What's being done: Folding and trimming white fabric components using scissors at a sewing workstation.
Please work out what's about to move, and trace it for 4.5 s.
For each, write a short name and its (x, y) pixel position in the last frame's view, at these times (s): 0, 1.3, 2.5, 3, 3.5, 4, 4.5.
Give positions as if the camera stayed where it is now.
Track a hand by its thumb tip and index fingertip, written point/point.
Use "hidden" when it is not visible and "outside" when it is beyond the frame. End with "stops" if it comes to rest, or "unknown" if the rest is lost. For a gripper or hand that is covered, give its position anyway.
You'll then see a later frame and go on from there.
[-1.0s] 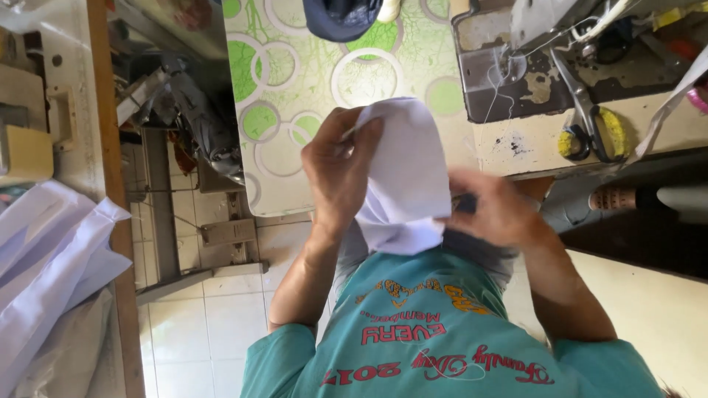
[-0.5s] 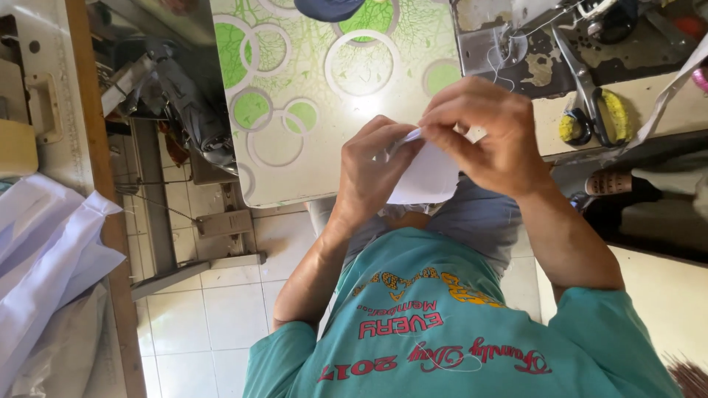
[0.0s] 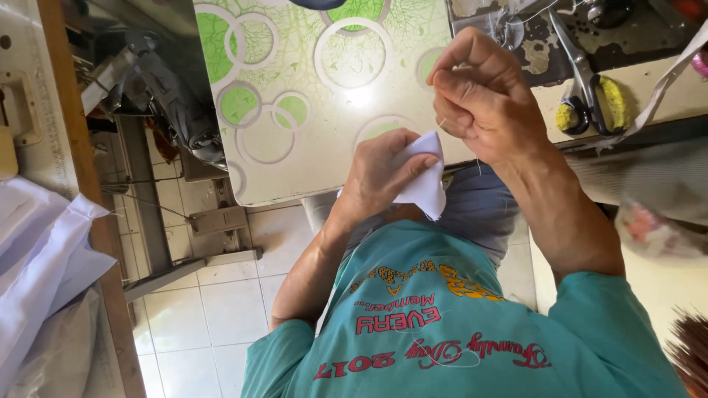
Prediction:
white fabric piece: (425, 177) (382, 179) (424, 147) (340, 101) (304, 150) (257, 134) (284, 152)
left hand: (432, 155)/(423, 154) (387, 153)/(376, 161) (303, 191)/(307, 171) (170, 140)/(167, 131) (181, 112)/(184, 103) (233, 132)/(182, 99) (252, 119)/(262, 118)
right hand: (436, 77)/(443, 80) (404, 127)/(393, 102) (583, 19)/(569, 33) unknown

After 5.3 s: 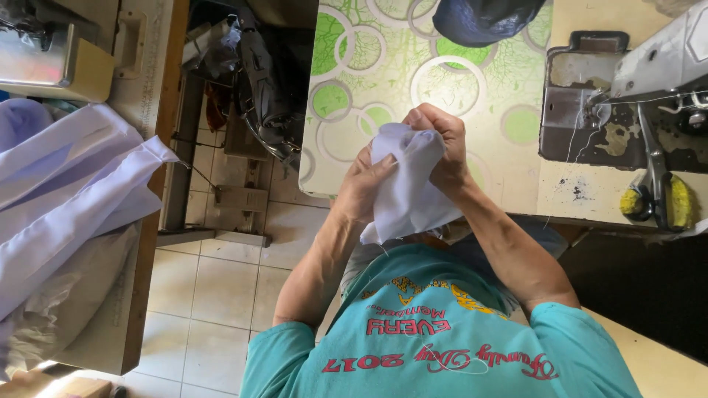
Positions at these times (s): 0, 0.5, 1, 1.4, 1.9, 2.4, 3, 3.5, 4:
white fabric piece: (407, 186) (424, 188) (416, 184) (414, 175) (448, 189) (453, 192) (471, 172) (480, 178) (496, 198)
left hand: (400, 155)/(401, 152) (421, 145)/(440, 144) (391, 137)/(404, 150) (388, 142)/(382, 154) (421, 170)/(426, 139) (444, 168)/(445, 172) (455, 152)/(472, 123) (443, 132)/(447, 105) (478, 158)/(494, 148)
right hand: (415, 112)/(402, 132) (438, 144)/(449, 154) (485, 129)/(477, 151) (525, 106)/(521, 138) (465, 173)/(472, 144) (472, 167)/(476, 161) (449, 180)/(495, 143) (530, 156)/(517, 149) (546, 137)/(537, 146)

